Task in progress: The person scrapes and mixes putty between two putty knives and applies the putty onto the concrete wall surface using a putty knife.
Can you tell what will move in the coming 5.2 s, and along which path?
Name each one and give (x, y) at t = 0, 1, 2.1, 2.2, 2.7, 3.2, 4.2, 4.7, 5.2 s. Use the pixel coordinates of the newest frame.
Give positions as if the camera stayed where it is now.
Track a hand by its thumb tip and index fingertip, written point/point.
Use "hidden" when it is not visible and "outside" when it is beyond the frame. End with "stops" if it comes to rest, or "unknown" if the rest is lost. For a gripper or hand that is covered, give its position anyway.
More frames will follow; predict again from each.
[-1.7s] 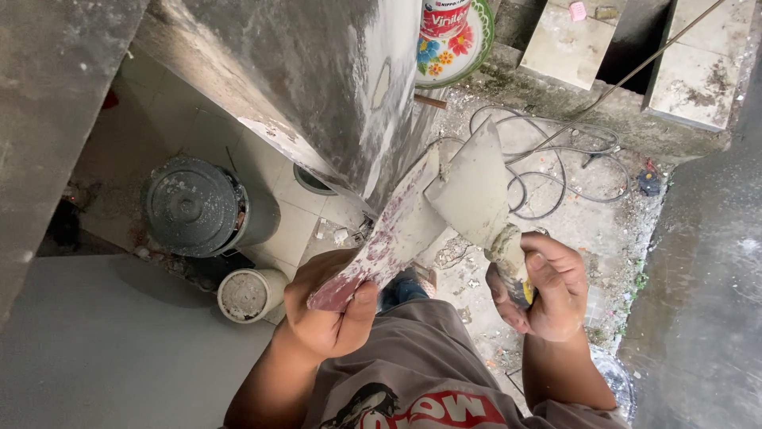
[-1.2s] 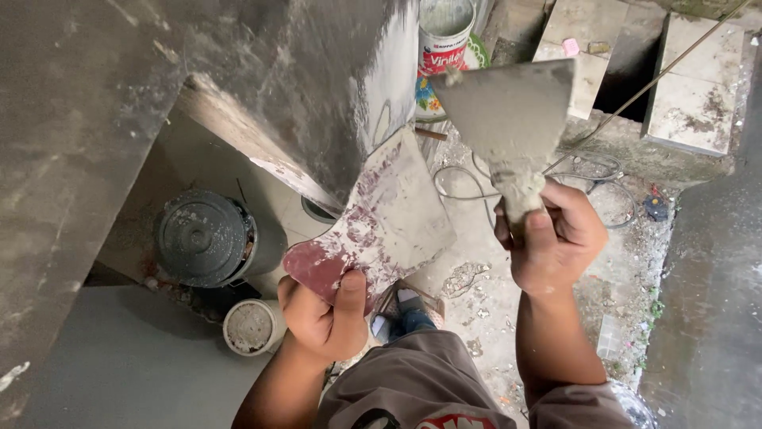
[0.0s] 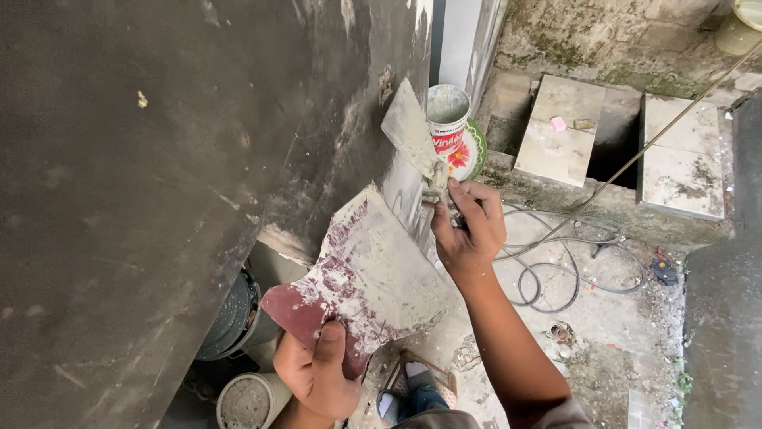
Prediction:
wide maroon plastic putty scraper: (360, 280) (364, 266) (358, 255) (361, 258) (364, 252) (366, 253) (369, 258) (368, 259) (377, 274)
metal putty knife with yellow-black handle: (423, 155) (402, 162) (406, 168) (397, 164) (394, 160) (400, 162) (400, 156) (412, 166) (478, 224)
left hand: (332, 329)/(339, 305) (333, 312)/(334, 282) (330, 296)/(332, 270) (332, 296)/(332, 271) (335, 293)/(337, 266) (336, 293)/(339, 267) (339, 298)/(341, 275) (339, 300)/(343, 275) (340, 317)/(345, 291)
right hand: (440, 200)/(453, 184) (422, 203)/(433, 190) (424, 204)/(434, 195) (419, 203)/(430, 193) (412, 206)/(425, 198) (418, 204)/(432, 194) (423, 196)/(434, 187) (427, 203)/(441, 193) (475, 260)/(485, 246)

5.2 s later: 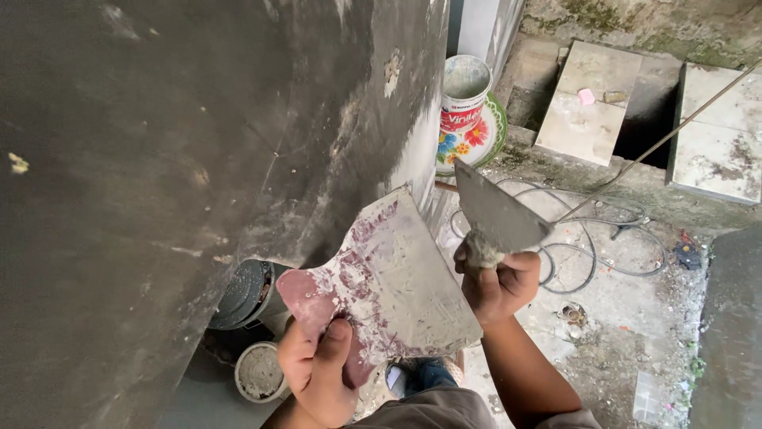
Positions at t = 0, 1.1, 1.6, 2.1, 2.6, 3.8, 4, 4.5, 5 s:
wide maroon plastic putty scraper: (379, 284) (355, 304) (394, 310) (418, 329) (398, 308) (391, 302) stops
metal putty knife with yellow-black handle: (493, 229) (552, 294) (522, 314) (523, 297) (522, 260) (417, 147) (422, 140) (413, 146) (416, 148)
left hand: (338, 331)/(344, 301) (323, 366)/(335, 328) (371, 367)/(379, 345) (398, 376)/(399, 358) (366, 349)/(369, 344) (348, 341)/(351, 315) stops
right hand: (488, 269)/(499, 253) (598, 352)/(577, 346) (587, 363)/(568, 354) (588, 345)/(569, 339) (572, 303)/(554, 297) (433, 195)/(447, 194) (432, 191)/(447, 188) (429, 192)/(441, 192) (437, 195)/(451, 194)

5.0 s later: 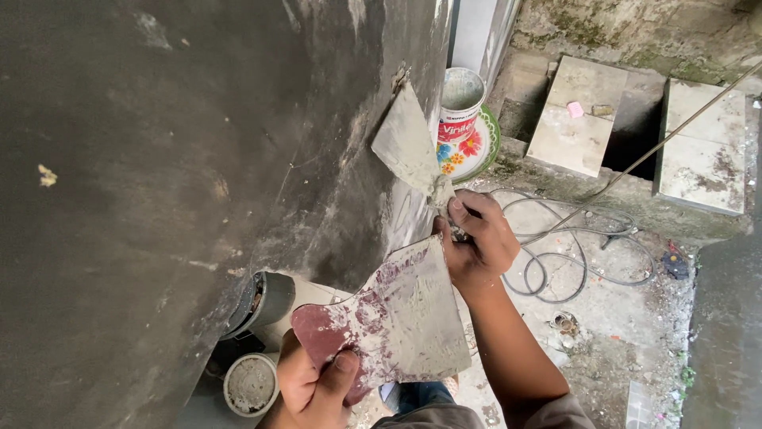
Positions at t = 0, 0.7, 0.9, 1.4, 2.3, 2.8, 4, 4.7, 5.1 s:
wide maroon plastic putty scraper: (391, 316) (377, 303) (383, 312) (390, 347) (356, 331) (399, 351) (415, 300) (404, 272) (388, 274)
metal putty knife with yellow-black handle: (420, 162) (506, 281) (500, 326) (505, 315) (515, 326) (515, 312) (500, 258) (508, 214) (465, 169)
left hand: (348, 353)/(354, 326) (329, 342)/(339, 310) (337, 348)/(346, 315) (333, 376)/(346, 335) (319, 400)/(317, 370) (373, 408)/(371, 386) (397, 352)/(398, 338) (388, 322)/(389, 308) (372, 329)/(374, 315)
right hand: (440, 209)/(455, 208) (507, 302)/(518, 289) (518, 338)/(529, 309) (545, 322)/(521, 307) (587, 360)/(567, 370) (581, 350)/(564, 361) (558, 311)/(535, 319) (542, 281)/(528, 265) (471, 224)/(490, 209)

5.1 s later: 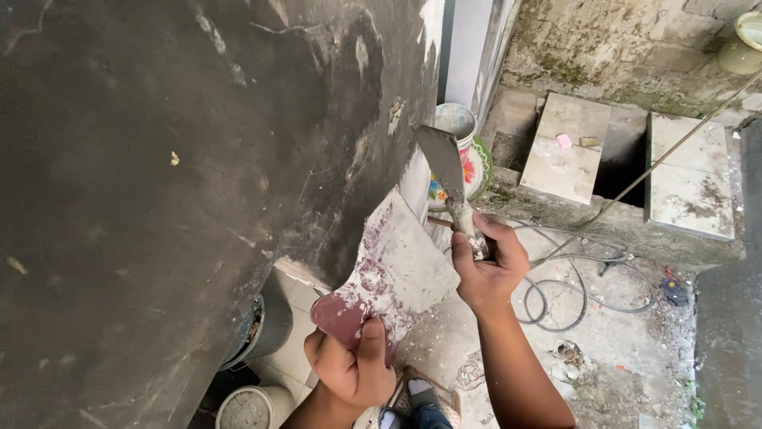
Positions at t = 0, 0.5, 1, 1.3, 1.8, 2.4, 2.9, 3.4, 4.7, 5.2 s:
wide maroon plastic putty scraper: (386, 274) (372, 289) (370, 293) (368, 291) (373, 284) (387, 275) (389, 269) (392, 268) (397, 266) (396, 261)
metal putty knife with yellow-black handle: (452, 185) (413, 182) (409, 180) (409, 179) (410, 180) (416, 183) (415, 179) (416, 184) (414, 178) (501, 205)
left hand: (371, 323)/(373, 312) (360, 344)/(349, 320) (356, 344)/(350, 324) (351, 344)/(345, 326) (356, 335)/(348, 318) (370, 322)/(364, 301) (371, 317)/(367, 297) (378, 309)/(374, 290) (383, 311)/(377, 290) (383, 301)/(381, 287)
right hand: (459, 233)/(476, 220) (432, 220)/(448, 219) (424, 220)/(440, 214) (423, 220)/(439, 214) (424, 221)/(440, 216) (430, 217)/(448, 214) (430, 212)/(447, 205) (430, 214)/(447, 211) (433, 211)/(444, 207) (500, 249)/(501, 239)

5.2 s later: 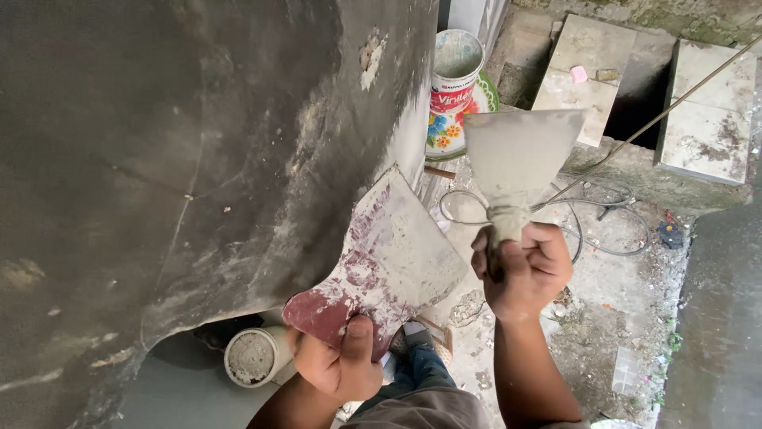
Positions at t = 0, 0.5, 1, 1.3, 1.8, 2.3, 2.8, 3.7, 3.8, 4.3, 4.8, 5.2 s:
wide maroon plastic putty scraper: (377, 265) (387, 255) (411, 290) (398, 275) (418, 298) (419, 324) (414, 291) (421, 331) (416, 316) (390, 318) (344, 335) (325, 358)
metal putty knife with yellow-black handle: (514, 185) (486, 296) (468, 275) (480, 279) (554, 314) (523, 342) (561, 307) (525, 298) (525, 293) (482, 188) (455, 140) (373, 135)
left hand: (360, 319)/(358, 298) (388, 312)/(383, 296) (414, 333)/(404, 316) (390, 333)/(386, 323) (383, 337)/(399, 328) (364, 352)/(391, 327) (388, 345)/(395, 327) (409, 359)/(400, 350) (400, 352)/(395, 342) (375, 371)/(375, 349) (326, 390)/(314, 355) (314, 389)/(309, 349)
right hand: (509, 242)/(511, 229) (539, 350)/(522, 334) (515, 334)/(502, 327) (526, 331)/(509, 318) (551, 332)/(565, 323) (534, 352)/(564, 340) (600, 378)/(594, 359) (575, 355)/(566, 337) (577, 352)/(568, 333) (507, 264)/(507, 251) (451, 220)/(473, 207) (381, 202)/(395, 201)

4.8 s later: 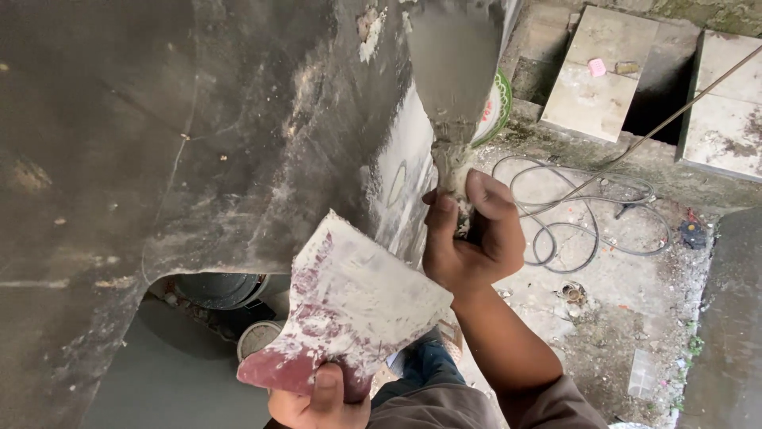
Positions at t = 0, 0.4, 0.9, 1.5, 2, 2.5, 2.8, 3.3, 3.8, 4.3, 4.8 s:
wide maroon plastic putty scraper: (345, 312) (328, 337) (328, 333) (332, 323) (333, 310) (325, 306) (328, 314) (339, 327) (346, 347) (338, 353) (343, 357)
metal putty knife with yellow-black handle: (452, 113) (373, 111) (386, 125) (373, 135) (383, 148) (396, 141) (392, 168) (444, 205) (427, 259) (413, 294) (425, 319)
left hand: (326, 363)/(315, 331) (316, 365)/(313, 329) (315, 363)/(312, 326) (308, 361)/(311, 320) (305, 368)/(304, 320) (301, 363)/(300, 320) (306, 371)/(303, 332) (324, 378)/(325, 351) (332, 397)/(332, 368) (319, 396)/(321, 365) (325, 396)/(333, 378)
right hand: (449, 194)/(470, 181) (381, 179)/(393, 176) (386, 188)/(398, 189) (386, 195)/(398, 197) (396, 201)/(409, 205) (403, 199)/(415, 204) (404, 214)/(418, 219) (465, 273)/(464, 255) (457, 321)/(450, 304) (448, 355)/(440, 338) (455, 382)/(449, 365)

